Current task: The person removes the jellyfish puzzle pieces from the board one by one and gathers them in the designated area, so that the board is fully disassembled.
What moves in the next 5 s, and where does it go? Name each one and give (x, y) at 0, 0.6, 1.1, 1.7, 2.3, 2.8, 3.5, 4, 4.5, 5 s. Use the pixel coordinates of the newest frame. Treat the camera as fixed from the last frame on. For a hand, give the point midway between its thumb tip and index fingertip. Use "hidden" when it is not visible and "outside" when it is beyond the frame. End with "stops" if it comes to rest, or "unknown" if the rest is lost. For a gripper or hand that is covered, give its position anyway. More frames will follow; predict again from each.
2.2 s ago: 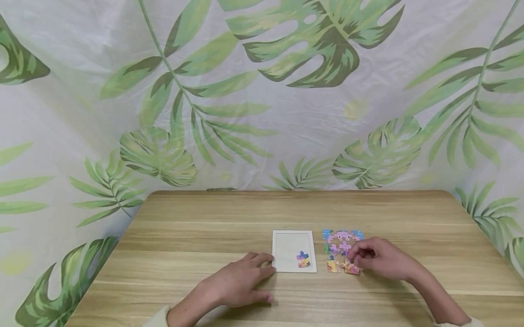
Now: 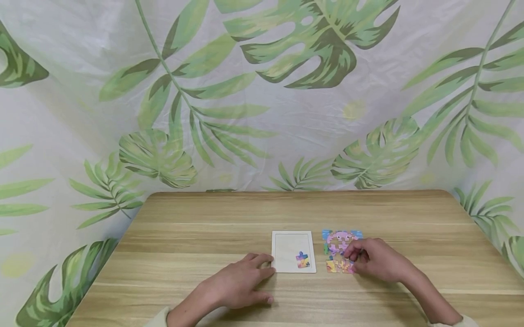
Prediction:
blue and yellow corner puzzle piece: (303, 261) (303, 261) (303, 261) (303, 261) (305, 261) (306, 261) (307, 261) (319, 262) (337, 265) (352, 268)
right hand: (337, 263) (336, 263) (326, 258) (311, 256) (296, 257) (296, 258) (298, 253) (309, 254) (326, 257) (341, 258)

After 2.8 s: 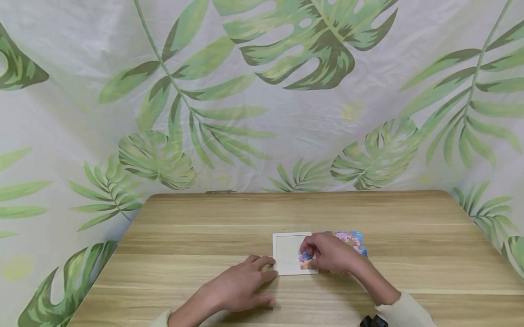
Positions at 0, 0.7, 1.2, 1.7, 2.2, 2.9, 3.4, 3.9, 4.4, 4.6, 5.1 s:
blue and yellow corner puzzle piece: (305, 262) (307, 262) (319, 263) (337, 266) (352, 268) (370, 273) (369, 271) (366, 269) stops
right hand: (296, 259) (298, 254) (308, 254) (326, 257) (341, 258) (356, 262) stops

